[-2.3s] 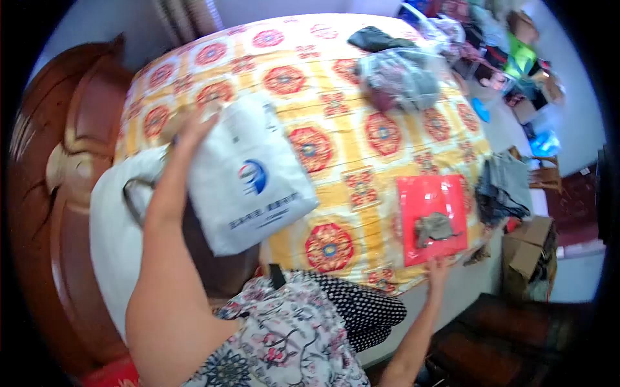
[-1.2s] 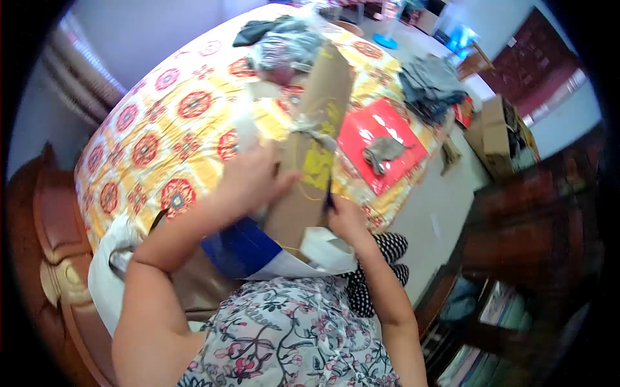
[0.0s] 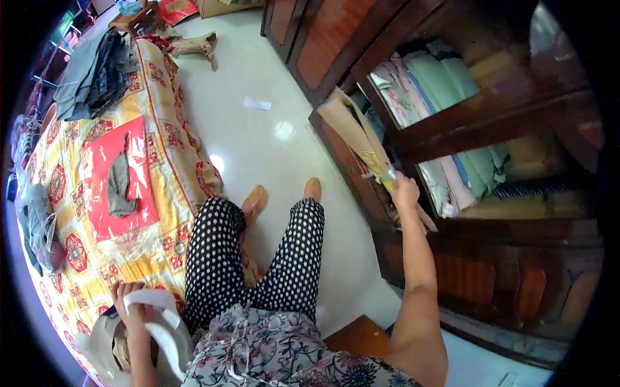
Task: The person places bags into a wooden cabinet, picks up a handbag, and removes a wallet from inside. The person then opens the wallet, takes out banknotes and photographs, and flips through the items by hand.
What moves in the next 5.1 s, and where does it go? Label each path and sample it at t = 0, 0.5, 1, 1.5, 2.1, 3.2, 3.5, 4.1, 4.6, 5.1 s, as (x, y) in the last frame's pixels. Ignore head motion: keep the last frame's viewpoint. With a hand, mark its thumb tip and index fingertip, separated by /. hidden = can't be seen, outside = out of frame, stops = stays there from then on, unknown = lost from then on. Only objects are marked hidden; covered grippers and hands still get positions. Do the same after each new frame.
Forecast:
white and blue tote bag: (131, 343) (155, 312) (164, 299) (160, 307) (148, 384) (268, 325) (364, 206) (387, 171) (385, 179) (379, 181)
folded brown bag with yellow print: (373, 155) (362, 152) (360, 154) (367, 163) (354, 135) stops
left hand: (144, 292)/(140, 287) (157, 284)/(155, 285) (165, 274)/(162, 275) (156, 276)/(153, 274) outside/(114, 381) (236, 359)/(233, 357) (359, 254)/(361, 248) (385, 214)/(386, 212) (337, 181)/(336, 179) (370, 170)/(356, 165)
right hand: (395, 182)/(397, 175) (372, 169)/(374, 163) (357, 151)/(361, 152) (360, 159)/(367, 156) (160, 298)/(161, 294) (257, 313)/(252, 301) (350, 222)/(352, 211) (376, 203)/(377, 197) (423, 236)/(417, 238) (409, 210)/(405, 213)

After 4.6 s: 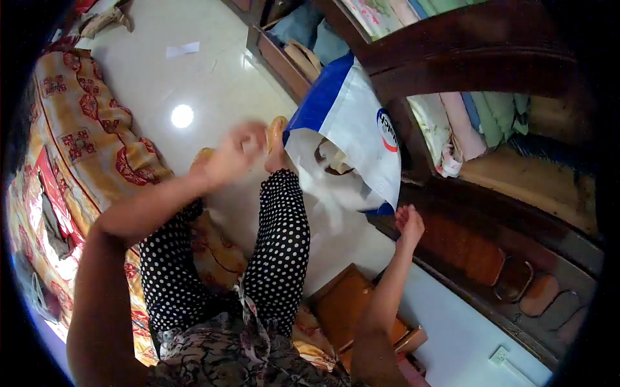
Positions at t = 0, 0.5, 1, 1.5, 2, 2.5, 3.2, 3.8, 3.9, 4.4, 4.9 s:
white and blue tote bag: (349, 135) (347, 124) (369, 130) (378, 109) (359, 95) (359, 95) (362, 69) (379, 90) (373, 99) (355, 86) (367, 114)
left hand: (264, 152)/(265, 145) (329, 113)/(313, 102) (350, 102)/(354, 85) (357, 90)/(347, 78) (314, 78)/(280, 72) (327, 77)/(293, 62) (340, 89)/(333, 85) (367, 127)/(366, 129) (374, 142)/(374, 143) (348, 116)/(343, 122) (328, 96)/(345, 78)
right hand: (412, 207)/(404, 207) (394, 158)/(388, 161) (399, 178)/(396, 179) (404, 156)/(402, 157) (342, 173)/(340, 172) (342, 130)/(338, 130) (392, 119)/(407, 121) (355, 168)/(358, 161) (358, 181)/(360, 171) (412, 203)/(420, 200) (395, 169)/(403, 168)

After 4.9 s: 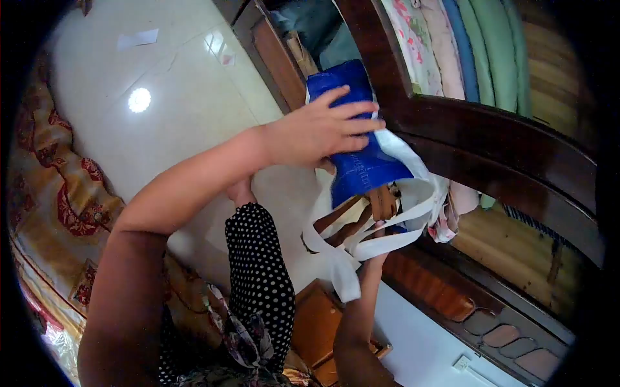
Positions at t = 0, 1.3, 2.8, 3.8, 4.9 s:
white and blue tote bag: (363, 160) (356, 130) (363, 137) (363, 145) hidden
left hand: (326, 156)/(357, 137) (369, 107)/(355, 86) (363, 105)/(358, 99) (360, 128)/(364, 100) (97, 382)/(88, 380)
right hand: (383, 219)/(390, 215) (389, 193)/(393, 184) (401, 165)/(404, 167) (392, 160)/(394, 162) (97, 311)/(91, 299)

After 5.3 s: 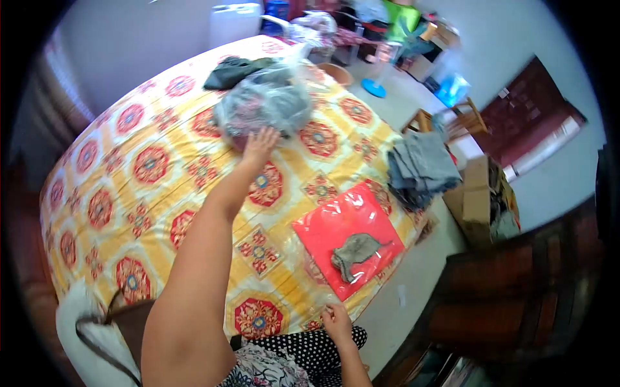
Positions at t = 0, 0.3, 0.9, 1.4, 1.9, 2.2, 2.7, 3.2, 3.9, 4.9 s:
clear plastic bag of clothes: (263, 108) (276, 111) (297, 305) (282, 335) outside (313, 380) outside (260, 344) (233, 346) (281, 374)
left hand: (265, 149)/(277, 132) (269, 147)/(269, 144) (324, 365)/(324, 359) (325, 289)/(332, 265) (158, 155)/(208, 158) (204, 288)/(205, 281) outside (293, 355)/(320, 330) outside/(315, 385) (274, 367)/(271, 359)
right hand: (327, 312)/(331, 306) (359, 358)/(360, 355) (300, 366)/(306, 349) (318, 356)/(340, 343) outside (420, 372)/(415, 367) outside/(399, 371) (352, 373)/(337, 369) (324, 361)/(311, 350) outside

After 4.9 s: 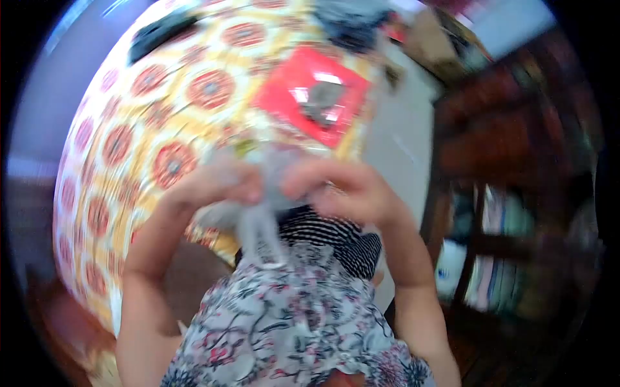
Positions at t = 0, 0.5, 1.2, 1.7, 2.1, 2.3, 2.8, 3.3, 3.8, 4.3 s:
clear plastic bag of clothes: (254, 189) (295, 200) (264, 186) stops
flat red packet in clear plastic: (313, 95) (313, 95) (313, 95) (321, 97) (414, 165) (444, 198) (458, 211) (452, 213) (442, 207) (416, 221)
small grey cloth pouch: (322, 101) (322, 101) (322, 101) (323, 103) (355, 111) (374, 151) (389, 187) (400, 186) (333, 163) hidden
left hand: (258, 200)/(254, 196) (262, 189)/(251, 180) (242, 175)/(235, 162) (327, 109)/(323, 92) (357, 103)/(361, 98) (377, 146)/(380, 140) (393, 185)/(393, 181) (403, 185)/(403, 181) (339, 144)/(335, 138) (378, 193)/(403, 168)
right hand: (313, 203)/(296, 190) (265, 188)/(271, 181) (337, 131)/(341, 136) (339, 122)/(339, 119) (426, 205)/(427, 197) (445, 228)/(448, 224) (460, 232)/(460, 231) (449, 234)/(448, 240) (462, 235)/(457, 230) (435, 275)/(428, 268)

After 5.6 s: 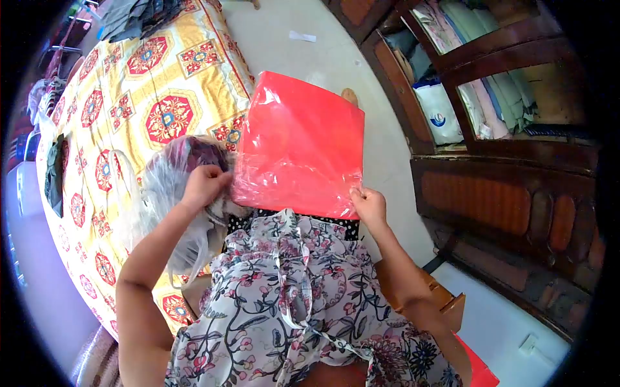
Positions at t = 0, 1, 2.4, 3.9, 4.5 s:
flat red packet in clear plastic: (300, 147) (305, 123) (411, 67) (414, 52) (414, 52)
small grey cloth pouch: (225, 206) (239, 168) (284, 105) (276, 105) (347, 74)
left hand: (228, 173)/(224, 182) (256, 114)/(270, 123) (282, 88)/(289, 103) (282, 76)/(283, 78) (346, 71)/(346, 74)
right hand: (349, 193)/(357, 199) (368, 163)/(359, 138) (435, 81)/(433, 86) (300, 90)/(292, 87) (358, 69)/(359, 66)

